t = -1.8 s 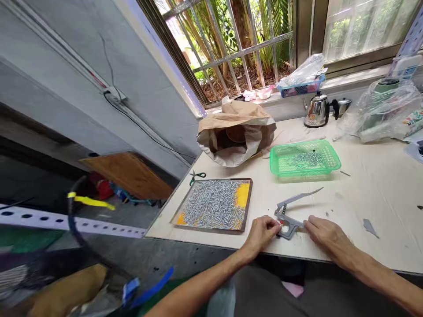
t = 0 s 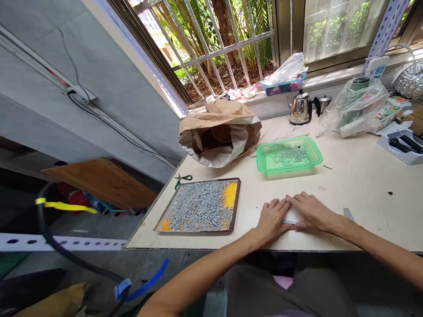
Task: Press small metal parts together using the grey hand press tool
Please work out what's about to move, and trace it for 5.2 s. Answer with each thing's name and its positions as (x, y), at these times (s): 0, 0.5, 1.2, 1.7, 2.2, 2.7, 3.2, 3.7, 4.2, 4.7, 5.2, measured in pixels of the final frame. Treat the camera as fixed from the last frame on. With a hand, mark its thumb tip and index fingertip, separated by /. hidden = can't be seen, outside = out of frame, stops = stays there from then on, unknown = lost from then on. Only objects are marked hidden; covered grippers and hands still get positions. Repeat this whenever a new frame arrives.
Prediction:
grey hand press tool: (286, 219) (292, 211) (279, 219) (275, 208) (272, 220) (266, 216) (266, 216) (266, 216) (266, 216) (280, 218) (283, 218)
small metal part: hidden hidden hidden hidden hidden (226, 196) (213, 201) (216, 202) (237, 210) (267, 224) (268, 224)
left hand: (293, 227)/(290, 203) (296, 213)/(292, 213) (302, 225)/(307, 225) (229, 206)/(233, 206) (230, 206)/(231, 212) (227, 195)/(227, 198) (215, 198)/(214, 201) (221, 199)/(220, 201) (239, 209)/(239, 213) (271, 222)/(267, 226) (273, 225)/(266, 226)
right hand: (296, 225)/(286, 199) (300, 211)/(301, 216) (288, 191)/(288, 193) (254, 214)/(249, 205) (285, 196)/(281, 196) (225, 196)/(219, 197) (212, 199)/(209, 202) (217, 197)/(218, 202) (251, 202)/(254, 210) (293, 220)/(295, 228) (295, 219)/(295, 228)

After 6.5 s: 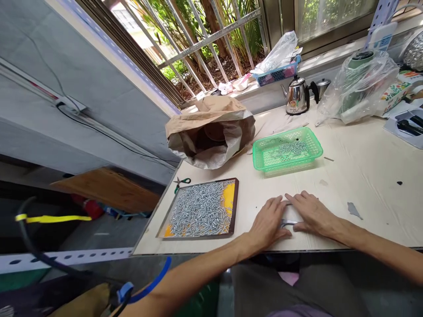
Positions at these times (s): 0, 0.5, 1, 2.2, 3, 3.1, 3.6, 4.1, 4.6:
grey hand press tool: (287, 220) (292, 214) (276, 214) (273, 217) (277, 218) (277, 219) (278, 221) (281, 223) (280, 224)
small metal part: hidden hidden hidden hidden (260, 215) (264, 220) (268, 223) (268, 230) (268, 233)
left hand: (287, 231)/(286, 207) (298, 216)/(293, 214) (301, 224)/(304, 219) (229, 200)/(231, 203) (258, 218)/(261, 217) (263, 220)/(265, 222) (266, 227)/(268, 231) (268, 232)/(265, 237) (268, 230)/(264, 237)
right hand: (296, 225)/(284, 197) (301, 212)/(300, 217) (301, 197)/(298, 193) (281, 179)/(276, 172) (298, 217)/(293, 227) (299, 218)/(292, 228) (299, 218)/(294, 227) (293, 228)/(283, 197) (293, 225)/(282, 200)

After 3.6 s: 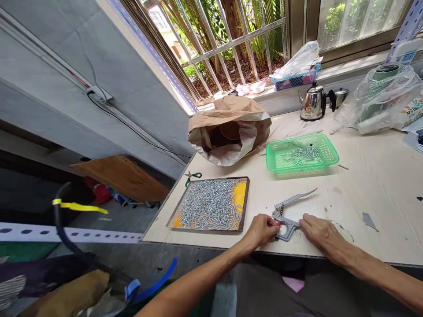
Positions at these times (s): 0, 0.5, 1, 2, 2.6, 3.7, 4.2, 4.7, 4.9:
grey hand press tool: (291, 224) (293, 226) (294, 227) (303, 213) (286, 216) (278, 217) (278, 217) (290, 215) (293, 214)
small metal part: (278, 225) (278, 233) (277, 235) hidden hidden hidden hidden hidden hidden
small metal part: hidden hidden hidden hidden hidden (235, 195) (224, 201) (276, 215) (276, 219)
left hand: (276, 229)/(278, 233) (278, 234)/(275, 239) (277, 232)/(273, 239) (305, 217)/(303, 212) (317, 231)/(320, 230) (233, 197)/(236, 200) (224, 201)/(227, 201) (276, 213)/(275, 217) (277, 219)/(274, 223)
right hand: (311, 223)/(305, 232) (303, 233)/(295, 200) (304, 230)/(294, 203) (312, 215)/(311, 213) (296, 196)/(289, 195) (256, 187)/(249, 189) (240, 196)/(235, 191) (304, 221)/(304, 225) (305, 218)/(305, 224)

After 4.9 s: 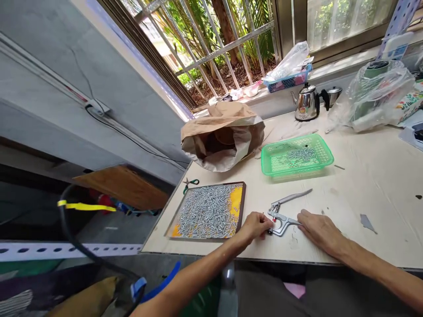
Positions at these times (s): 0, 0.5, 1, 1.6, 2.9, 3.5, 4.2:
grey hand press tool: (287, 220) (287, 225) (287, 225) (299, 221) (283, 225) (286, 225) (289, 228)
left hand: (274, 224)/(271, 228) (278, 235)/(269, 236) (273, 232)/(269, 237) (300, 225)/(299, 220) (234, 203)/(236, 208) (235, 204)/(238, 206) (276, 230)/(276, 231)
right hand: (302, 222)/(302, 229) (302, 231)/(292, 199) (302, 229)/(297, 208) (310, 224)/(307, 222) (265, 201)/(261, 206) (294, 228)/(292, 229) (308, 228)/(301, 239)

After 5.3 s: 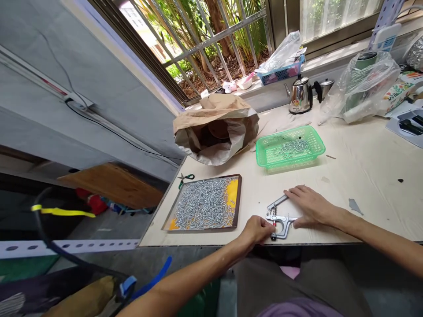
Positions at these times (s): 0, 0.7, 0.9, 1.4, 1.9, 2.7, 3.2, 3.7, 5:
grey hand press tool: (288, 219) (291, 217) (294, 212) (295, 204) (279, 210) (276, 209) (267, 210) (267, 210) (286, 210)
small metal part: hidden hidden hidden hidden hidden hidden hidden (217, 197) (273, 214)
left hand: (279, 228)/(267, 235) (293, 225)/(292, 204) (294, 219)/(293, 194) (297, 210)/(294, 210) (304, 219)/(308, 217) (301, 215)/(308, 210) (230, 201)/(233, 205) (221, 199)/(221, 200) (273, 216)/(271, 218)
right hand: (295, 226)/(283, 193) (295, 220)/(284, 197) (307, 222)/(298, 200) (305, 209)/(306, 211) (305, 189)/(303, 189) (253, 187)/(251, 191) (262, 176)/(260, 175) (211, 199)/(211, 190) (298, 209)/(299, 215)

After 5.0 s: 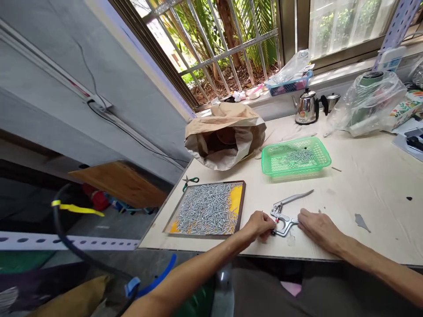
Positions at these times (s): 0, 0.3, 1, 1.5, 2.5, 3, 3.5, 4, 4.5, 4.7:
grey hand press tool: (290, 221) (289, 222) (290, 220) (299, 217) (283, 221) (283, 223) (285, 223) (287, 224) stops
small metal part: hidden hidden hidden hidden hidden hidden (272, 218) (275, 228) (275, 232) (275, 233)
left hand: (275, 226)/(274, 228) (277, 231)/(274, 231) (291, 229)/(289, 214) (304, 222)/(299, 218) (302, 260)/(306, 256) (235, 205)/(234, 212) (269, 220)/(271, 222) (273, 230)/(273, 235) (275, 236)/(272, 237) (275, 236)/(271, 237)
right hand: (302, 221)/(303, 227) (301, 224)/(300, 223) (300, 225)/(288, 200) (308, 221)/(306, 219) (274, 219)/(275, 226) (279, 164)/(277, 162) (296, 223)/(298, 229) (298, 222)/(299, 229) (298, 225)/(297, 230) (300, 232)/(290, 207)

